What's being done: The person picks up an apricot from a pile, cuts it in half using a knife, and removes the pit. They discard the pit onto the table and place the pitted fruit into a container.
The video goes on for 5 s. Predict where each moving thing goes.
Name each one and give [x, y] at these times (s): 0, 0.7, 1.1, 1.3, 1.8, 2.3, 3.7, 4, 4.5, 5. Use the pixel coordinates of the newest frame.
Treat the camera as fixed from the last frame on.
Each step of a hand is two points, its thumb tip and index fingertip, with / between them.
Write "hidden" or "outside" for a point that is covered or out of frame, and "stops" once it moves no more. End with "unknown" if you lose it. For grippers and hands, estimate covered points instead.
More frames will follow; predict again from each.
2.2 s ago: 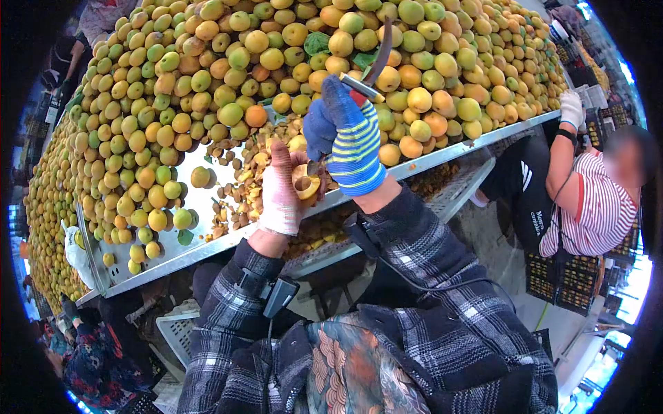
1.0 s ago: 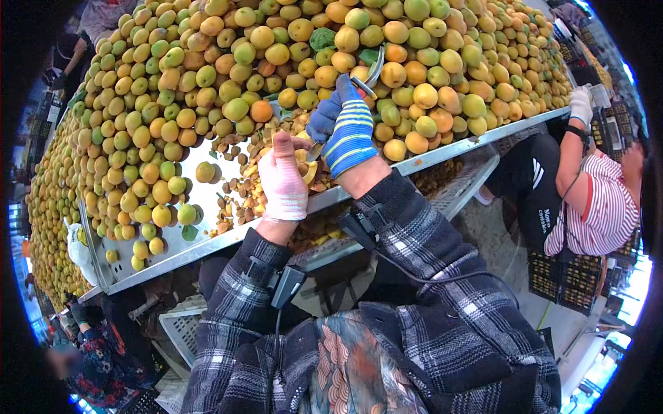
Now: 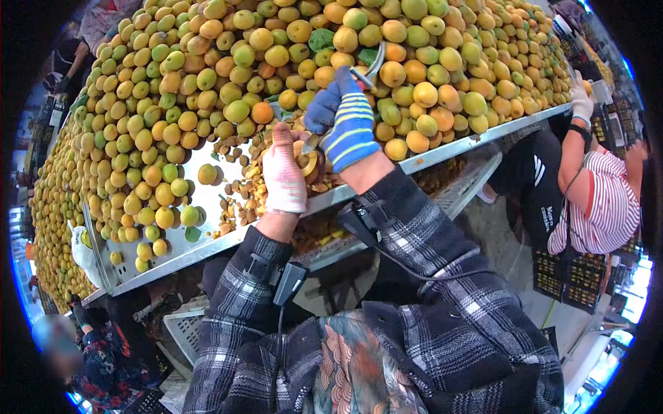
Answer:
curved knife with red handle: [365, 81] [288, 127] [312, 99] [324, 89] [314, 93] [310, 98] [294, 118] [287, 129] [269, 134] [284, 137]
yellow-orange apricot halves: [305, 161] [265, 157] hidden hidden hidden hidden hidden hidden hidden hidden
orange apricot: [262, 113] [262, 113] [262, 113] [262, 113] [262, 104] hidden [275, 137] [267, 141] [254, 132] [254, 129]
left hand: [275, 125]/[306, 139] [227, 128]/[265, 137] [336, 246]/[324, 227] [293, 198]/[296, 176] [261, 118]/[268, 105] [258, 123]/[261, 106] [251, 129]/[280, 119] [248, 130]/[272, 125] [232, 128]/[253, 119] [231, 122]/[254, 111]
right hand: [343, 66]/[344, 101] [268, 143]/[275, 132] [304, 111]/[320, 105] [317, 102]/[328, 100] [305, 102]/[320, 104] [304, 109]/[317, 110] [290, 131]/[302, 128] [282, 140]/[294, 135] [281, 123]/[286, 161] [280, 145]/[296, 147]

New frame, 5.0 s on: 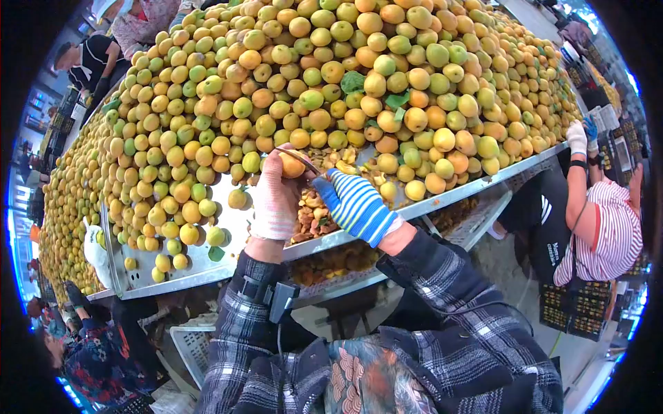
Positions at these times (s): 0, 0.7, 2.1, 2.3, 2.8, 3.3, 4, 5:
curved knife with red handle: [318, 174] [323, 172] [326, 177] [328, 173] [325, 174] [315, 177] [351, 138] [395, 129]
orange apricot: [291, 164] [305, 160] [313, 164] [314, 162] [311, 162] [312, 166] [312, 176] [346, 204]
left hand: [272, 155]/[292, 146] [284, 155]/[309, 153] [302, 158]/[311, 145] [299, 158]/[310, 148] [304, 159]/[306, 147] [312, 164]/[301, 151] [307, 170]/[311, 147] [317, 170]/[350, 186]
right hand: [315, 181]/[328, 184] [318, 181]/[328, 170] [320, 186]/[329, 182] [324, 179]/[341, 180] [322, 181]/[339, 183] [317, 195]/[323, 190] [334, 159]/[352, 152] [367, 122]/[359, 132]

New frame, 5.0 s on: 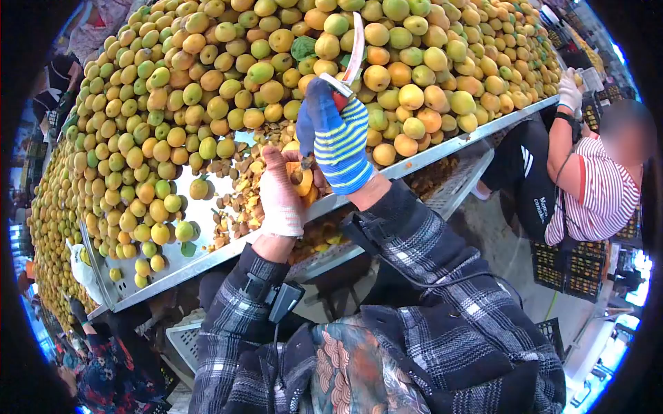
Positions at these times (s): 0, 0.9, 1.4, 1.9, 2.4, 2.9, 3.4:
curved knife with red handle: [343, 88] [318, 79] [290, 126] [268, 86] [261, 111] [270, 125] [269, 130]
orange apricot: [300, 179] [278, 172] [286, 197] hidden hidden hidden hidden
yellow-green apricot: [260, 72] [260, 72] [260, 72] [260, 72] [259, 129] [246, 145] [262, 148]
left hand: [264, 147]/[305, 158] [235, 138]/[285, 156] [284, 170]/[300, 179] [335, 257]/[321, 240] [210, 154]/[246, 138] [228, 156]/[227, 133] [223, 152]/[247, 127]
right hand: [308, 85]/[302, 98] [289, 88]/[299, 109] [282, 146]/[298, 131] [261, 107]/[282, 83] [239, 149]/[242, 129] [257, 147]/[274, 141] [267, 143]/[277, 143]

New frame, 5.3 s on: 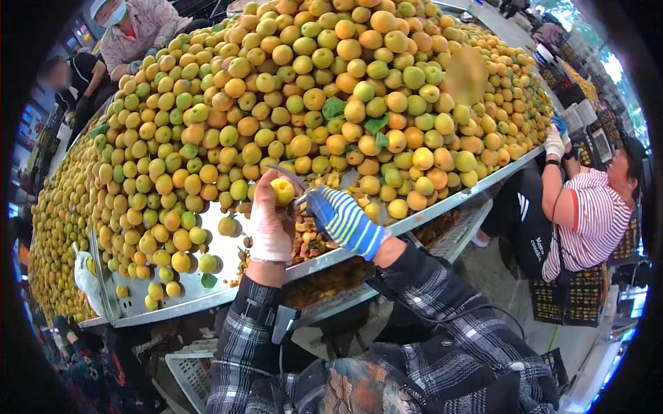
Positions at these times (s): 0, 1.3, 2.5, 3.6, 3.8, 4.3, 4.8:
curved knife with red handle: [307, 194] [311, 200] [292, 210] [318, 194] [314, 195] [369, 153] [371, 150]
yellow-green apricot: [281, 191] [288, 187] [282, 194] [278, 197] [286, 202] [317, 228] hidden
left hand: [260, 185]/[277, 172] [271, 186]/[299, 179] [283, 199]/[282, 180] [285, 200]/[298, 183] [277, 199]/[288, 182] [288, 200]/[323, 210] [307, 201]/[322, 205]
right hand: [309, 201]/[309, 204] [309, 208]/[317, 199] [293, 219]/[295, 220] [312, 203]/[317, 200] [299, 202]/[307, 190] [341, 151]/[340, 164] [352, 140]/[351, 163]

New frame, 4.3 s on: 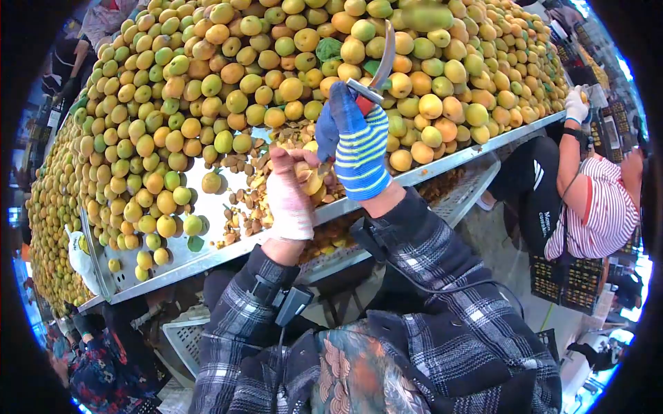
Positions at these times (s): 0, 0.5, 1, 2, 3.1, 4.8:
curved knife with red handle: [369, 91] [371, 89] [367, 97] [291, 82] [291, 122] [277, 136]
yellow-green apricot: [291, 89] [291, 89] [291, 89] [288, 89] [260, 149] hidden
left hand: [270, 149]/[313, 160] [293, 149]/[313, 155] [309, 163]/[311, 152] [360, 257]/[355, 246] [248, 152]/[255, 126] [247, 140]/[245, 128]
right hand: [334, 88]/[333, 104] [348, 78]/[347, 104] [351, 82]/[347, 116] [292, 100]/[303, 79] [291, 132]/[292, 135] [274, 143]/[272, 167]

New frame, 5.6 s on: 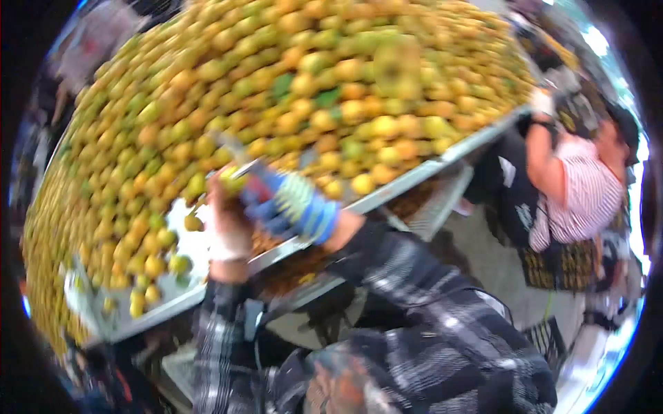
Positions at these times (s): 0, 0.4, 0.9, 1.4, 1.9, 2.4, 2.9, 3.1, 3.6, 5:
curved knife with red handle: [250, 170] [256, 180] [258, 186] [257, 186] [263, 185] [260, 184] [256, 183] [254, 183] [238, 197] [253, 201]
yellow-green apricot: [231, 180] [225, 176] [229, 182] [231, 177] [234, 178] [224, 177] [219, 178] [217, 179] [212, 187] [195, 185]
left hand: [210, 187]/[231, 177] [201, 179]/[228, 163] [204, 179]/[234, 170] [208, 173]/[241, 161] [208, 176]/[233, 158] [213, 184]/[229, 168] [231, 177]/[236, 170] [224, 179]/[219, 163] [191, 187]/[222, 175] [181, 179]/[193, 168]
right hand: [249, 172]/[255, 202] [255, 190]/[265, 189] [254, 198]/[271, 195] [254, 196]/[270, 190] [257, 196]/[270, 193] [254, 206]/[258, 193] [247, 211]/[251, 204] [237, 203]/[237, 201] [225, 211]/[234, 210] [245, 214]/[264, 209]

